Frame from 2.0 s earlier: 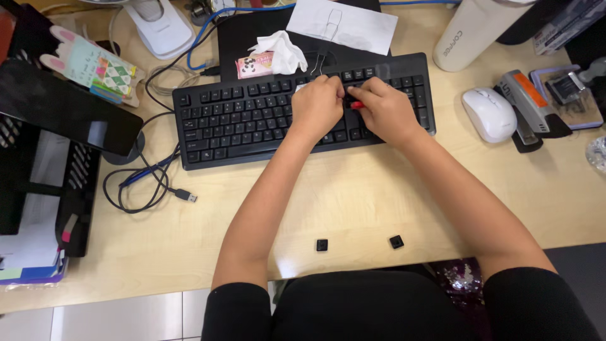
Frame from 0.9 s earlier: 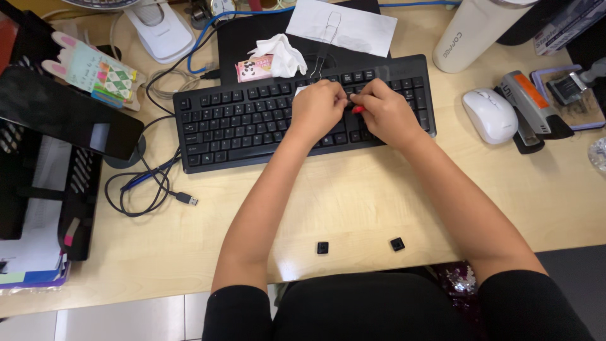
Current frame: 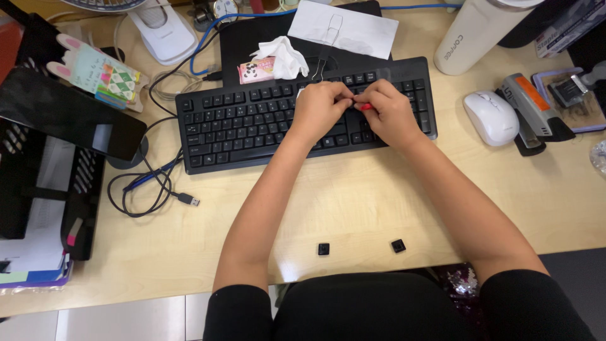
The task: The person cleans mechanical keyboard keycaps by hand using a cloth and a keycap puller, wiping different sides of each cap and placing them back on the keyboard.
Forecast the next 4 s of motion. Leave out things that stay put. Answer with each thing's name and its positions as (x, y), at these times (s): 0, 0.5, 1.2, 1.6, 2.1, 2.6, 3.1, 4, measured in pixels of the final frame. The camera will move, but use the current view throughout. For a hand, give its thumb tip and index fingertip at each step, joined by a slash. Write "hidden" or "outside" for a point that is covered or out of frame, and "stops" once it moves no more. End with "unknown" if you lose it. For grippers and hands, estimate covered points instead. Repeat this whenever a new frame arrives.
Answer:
small red plastic cleaning tool: (365, 106) (361, 111) (359, 117) (354, 120) (355, 119) (356, 120) (356, 75) (333, 84)
wire keycap puller with black handle: (326, 52) (326, 52) (326, 52) (326, 52) (326, 52) (326, 52) (326, 52) (341, 41)
left hand: (350, 101)/(349, 96) (347, 109)/(346, 98) (346, 107)/(347, 97) (345, 107)/(345, 109) (344, 106)/(347, 109) (346, 104)/(345, 110) (321, 73)/(313, 72) (334, 59)/(327, 64)
right hand: (363, 106)/(359, 99) (362, 109)/(355, 100) (365, 114)/(354, 105) (363, 118)/(354, 109) (365, 116)/(355, 111) (363, 113)/(355, 111) (355, 84)/(352, 60) (336, 93)/(341, 88)

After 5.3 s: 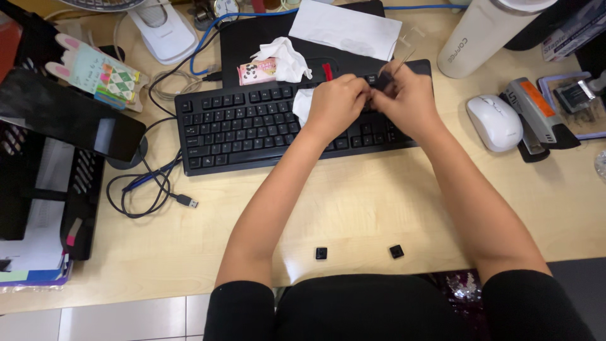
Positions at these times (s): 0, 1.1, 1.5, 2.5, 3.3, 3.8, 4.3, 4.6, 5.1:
wire keycap puller with black handle: (384, 79) (380, 86) (375, 87) (370, 84) (375, 80) (357, 94) (375, 83) (376, 82) (354, 86)
left hand: (369, 92)/(365, 93) (366, 100)/(359, 97) (364, 101)/(358, 97) (363, 114)/(356, 103) (366, 111)/(355, 101) (364, 114)/(358, 97) (366, 112)/(355, 101) stops
right hand: (373, 91)/(380, 79) (373, 97)/(370, 88) (372, 98)/(365, 88) (368, 96)/(382, 94) (370, 93)/(380, 93) (365, 101)/(365, 94) (370, 94)/(381, 92) (371, 92)/(377, 88) (365, 97)/(362, 84)

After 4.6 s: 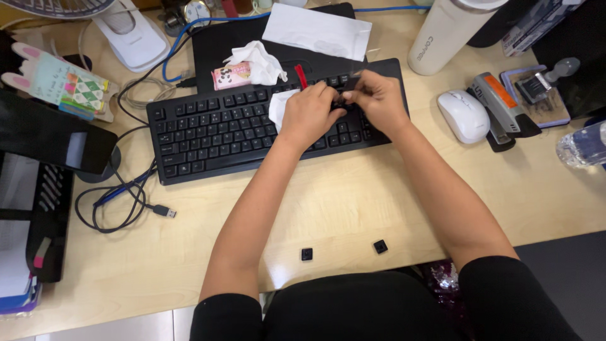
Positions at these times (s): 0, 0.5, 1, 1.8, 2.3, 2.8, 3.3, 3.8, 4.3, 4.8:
small red plastic cleaning tool: (301, 77) (301, 77) (301, 77) (301, 77) (293, 99) (333, 57) (333, 76) (341, 98) stops
wire keycap puller with black handle: (350, 83) (329, 89) (352, 64) (310, 100) (307, 81) (316, 113) stops
black keycap: hidden hidden hidden (303, 76) (293, 74) (318, 76) (320, 83) (310, 92) stops
left hand: (344, 113)/(332, 102) (340, 115)/(333, 106) (338, 111)/(329, 106) (296, 70)/(300, 65) (285, 68)/(285, 59) (311, 77)/(314, 70) (315, 81)/(315, 72) (321, 93)/(322, 85) stops
right hand: (346, 93)/(352, 89) (340, 99)/(336, 85) (346, 81)/(350, 75) (319, 96)/(320, 87) (300, 104)/(306, 100) (333, 65)/(335, 63) (331, 84)/(333, 75) (346, 105)/(343, 98) stops

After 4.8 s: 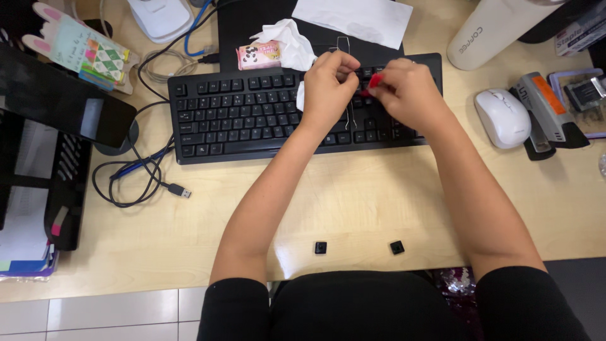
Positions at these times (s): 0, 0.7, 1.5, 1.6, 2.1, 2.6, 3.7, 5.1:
small red plastic cleaning tool: (373, 82) (372, 83) (370, 82) (366, 88) (381, 78) (375, 83) (324, 72) hidden
small white wipe: (301, 96) (301, 96) (301, 96) (301, 96) (301, 96) (301, 96) (301, 96) (355, 75)
black keycap: (341, 75) (341, 73) (343, 75) (342, 76) (353, 68) (354, 69) (301, 48) (344, 57)
left hand: (352, 74)/(354, 67) (351, 73)/(354, 66) (352, 70)/(354, 63) (352, 70)/(355, 63) (349, 68)/(351, 58) (349, 68)/(351, 60) (296, 47)/(294, 37) (342, 61)/(342, 58)
right hand: (373, 90)/(377, 85) (378, 87)/(374, 86) (373, 91)/(379, 89) (372, 102)/(379, 98) (377, 91)/(382, 86) (369, 90)/(374, 86) (327, 77)/(343, 61) (355, 52)/(361, 47)

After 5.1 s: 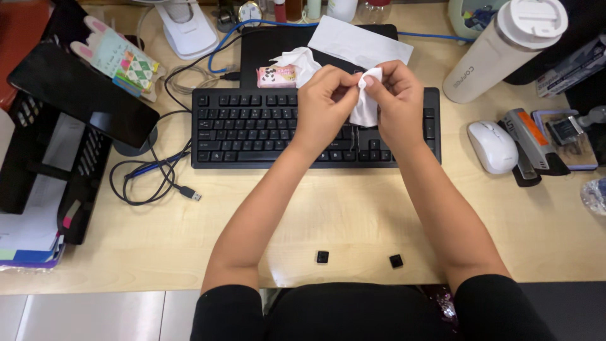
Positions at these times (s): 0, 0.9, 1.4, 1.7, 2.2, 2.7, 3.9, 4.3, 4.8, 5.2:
small white wipe: (366, 99) (365, 102) (367, 101) (369, 100) (392, 108) (375, 115) (376, 131) (379, 133) (373, 96) (313, 118)
black keycap: (358, 82) (349, 91) (351, 88) (351, 86) (353, 84) hidden hidden hidden (343, 80) (302, 64)
left hand: (356, 85)/(356, 83) (348, 79)/(362, 83) (348, 79)/(365, 90) (347, 79)/(365, 91) (348, 79)/(356, 93) (368, 113)/(365, 102) (362, 115)/(359, 105) (363, 112)/(360, 103) (353, 83)/(345, 74) (310, 64)/(303, 60)
right hand: (367, 79)/(373, 75) (356, 96)/(359, 77) (357, 95)/(364, 83) (362, 91)/(359, 81) (387, 97)/(397, 90) (385, 120)/(376, 120) (383, 115)/(379, 110) (377, 119)/(374, 117) (380, 79)/(384, 74) (317, 75)/(320, 64)

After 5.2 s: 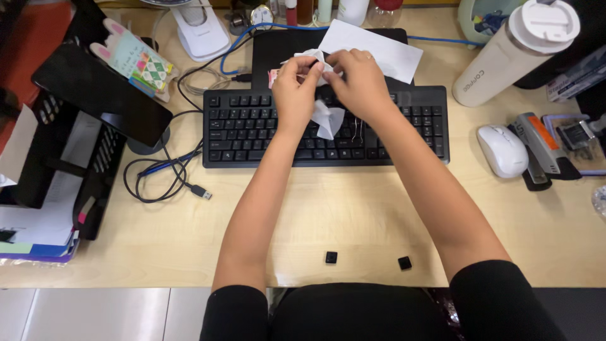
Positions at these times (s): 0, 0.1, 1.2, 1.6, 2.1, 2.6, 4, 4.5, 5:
crumpled white tissue: (317, 63) (317, 63) (355, 72) (384, 85) (391, 115) (414, 112) (346, 107) (336, 106) (333, 79)
black keycap: (313, 64) (313, 64) hidden hidden hidden hidden (340, 68) (337, 69) (387, 110)
left hand: (321, 65)/(314, 60) (319, 65)/(314, 61) (336, 68)/(349, 76) (365, 83)/(375, 99) (381, 118)/(375, 111) (376, 119)/(373, 112) (343, 74)/(337, 60) (329, 71)/(333, 60) (385, 105)/(384, 97)
right hand: (328, 75)/(331, 64) (322, 85)/(328, 61) (355, 75)/(363, 63) (381, 87)/(382, 78) (393, 118)/(385, 109) (394, 137)/(381, 134) (345, 80)/(348, 77) (351, 80)/(355, 60) (390, 113)/(395, 105)

